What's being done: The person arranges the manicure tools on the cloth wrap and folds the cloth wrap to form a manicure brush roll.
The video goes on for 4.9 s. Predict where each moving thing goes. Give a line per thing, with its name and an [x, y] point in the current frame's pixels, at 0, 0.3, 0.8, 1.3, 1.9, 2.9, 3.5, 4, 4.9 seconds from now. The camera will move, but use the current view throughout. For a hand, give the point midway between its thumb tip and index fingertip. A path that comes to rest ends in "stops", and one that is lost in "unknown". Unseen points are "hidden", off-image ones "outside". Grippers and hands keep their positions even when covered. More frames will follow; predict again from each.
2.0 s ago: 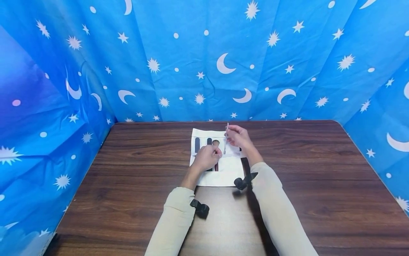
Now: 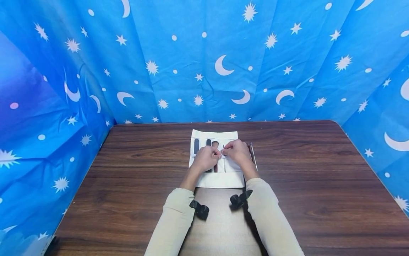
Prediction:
slim white and silver manicure tool: [253, 155] [253, 155] [253, 155] [255, 157] [256, 154] [257, 150] [247, 137] [233, 141] [230, 150]
right hand: [226, 150] [232, 146] [257, 147] [259, 151] [258, 151] [258, 145] [250, 132] [238, 134] [234, 145]

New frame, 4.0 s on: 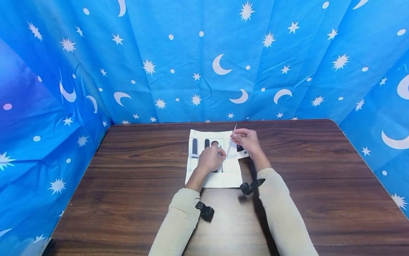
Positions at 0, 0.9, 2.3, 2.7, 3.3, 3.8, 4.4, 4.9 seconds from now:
slim white and silver manicure tool: [231, 141] [228, 150] [230, 157] stops
thin red nail brush: [249, 155] [249, 155] [249, 155] [249, 155] [252, 158] [253, 153] [252, 149] [251, 142]
right hand: [236, 134] [232, 145] [238, 143] [251, 150] [251, 160] [252, 157] [256, 151] [253, 140]

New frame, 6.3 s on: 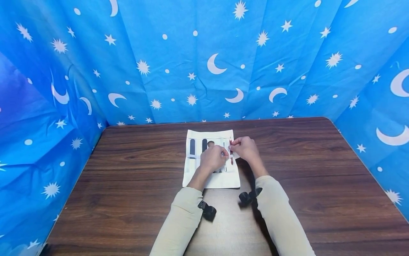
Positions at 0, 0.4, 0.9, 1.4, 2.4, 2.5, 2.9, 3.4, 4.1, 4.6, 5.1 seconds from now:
white cloth wrap: [211, 159] [211, 159] [212, 159] [211, 159] [218, 160] [219, 161] [224, 159] [224, 159] [224, 157] stops
thin red nail brush: [231, 151] [231, 155] [217, 144] stops
left hand: [230, 157] [230, 156] [228, 153] [188, 133] [185, 152] [186, 159] [195, 183] [193, 173] [198, 171] [195, 166] [199, 169]
right hand: [234, 147] [234, 150] [239, 145] [247, 167] [254, 164] [256, 157] [253, 136] [257, 154] [257, 172] [257, 165] [253, 162]

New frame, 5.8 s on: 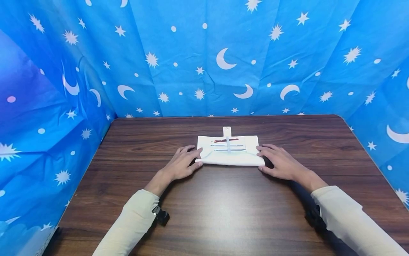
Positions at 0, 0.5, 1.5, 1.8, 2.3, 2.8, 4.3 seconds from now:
left hand: [205, 160] [201, 150] [225, 151] stops
right hand: [260, 161] [262, 155] [258, 142] [241, 135] [232, 131] [233, 135] [232, 145]

